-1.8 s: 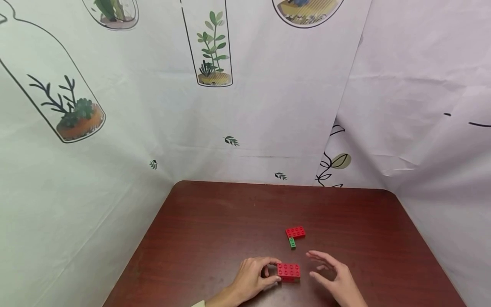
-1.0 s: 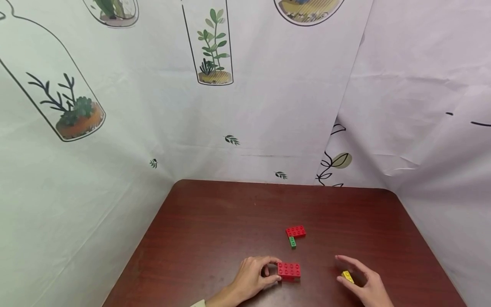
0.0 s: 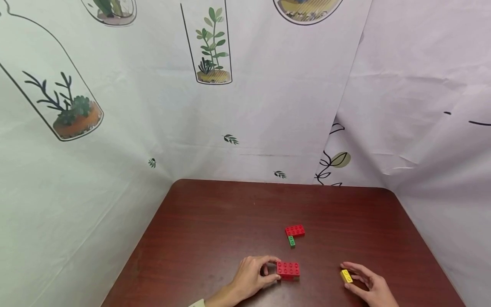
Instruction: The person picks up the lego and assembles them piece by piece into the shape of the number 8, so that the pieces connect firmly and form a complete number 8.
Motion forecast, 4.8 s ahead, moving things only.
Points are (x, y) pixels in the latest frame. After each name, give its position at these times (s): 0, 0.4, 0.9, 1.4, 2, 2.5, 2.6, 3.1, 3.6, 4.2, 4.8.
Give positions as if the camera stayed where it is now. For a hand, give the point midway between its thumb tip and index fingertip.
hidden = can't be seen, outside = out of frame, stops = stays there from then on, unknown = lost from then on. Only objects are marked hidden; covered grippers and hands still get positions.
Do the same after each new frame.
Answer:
small yellow lego brick: (347, 276) (346, 277) (346, 277) (345, 275) (346, 271) (343, 269) (341, 269) (333, 263) (323, 257) (309, 257) (302, 262)
right hand: (343, 277) (344, 280) (343, 279) (344, 277) (343, 272) (341, 272) (340, 272) (330, 267) (320, 259) (306, 260) (298, 264)

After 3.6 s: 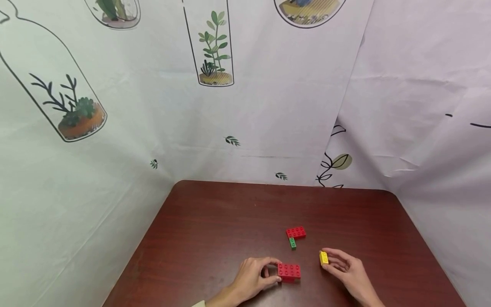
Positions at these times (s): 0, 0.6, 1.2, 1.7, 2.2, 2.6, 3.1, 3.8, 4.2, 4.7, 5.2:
small yellow lego brick: (324, 258) (310, 259) (303, 264) (300, 267) stops
right hand: (321, 261) (307, 261) (299, 266) (295, 270) (295, 272) (294, 272) (293, 274) (293, 275) stops

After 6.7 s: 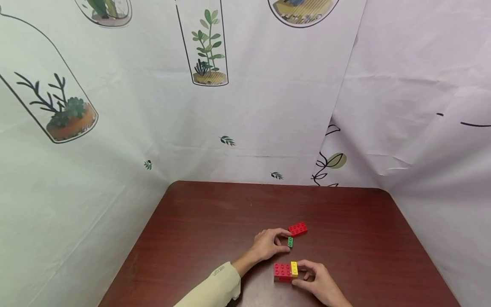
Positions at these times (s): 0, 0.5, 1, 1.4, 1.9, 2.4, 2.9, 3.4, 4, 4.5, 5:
small green lego brick: (290, 243) (291, 243) (288, 243) (281, 240) (278, 243) (278, 258) (277, 266) stops
left hand: (290, 246) (290, 246) (287, 246) (281, 245) (277, 247) (276, 263) (276, 271) stops

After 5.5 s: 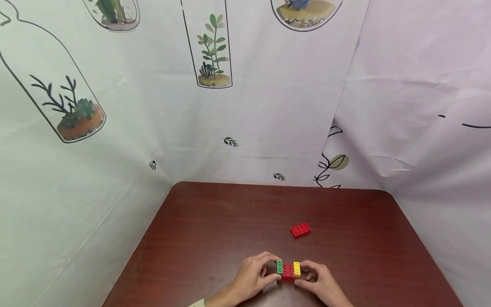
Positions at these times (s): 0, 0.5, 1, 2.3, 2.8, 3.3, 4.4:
right hand: (292, 279) (297, 274) (302, 249) (304, 230) (303, 231) (303, 234) (300, 242)

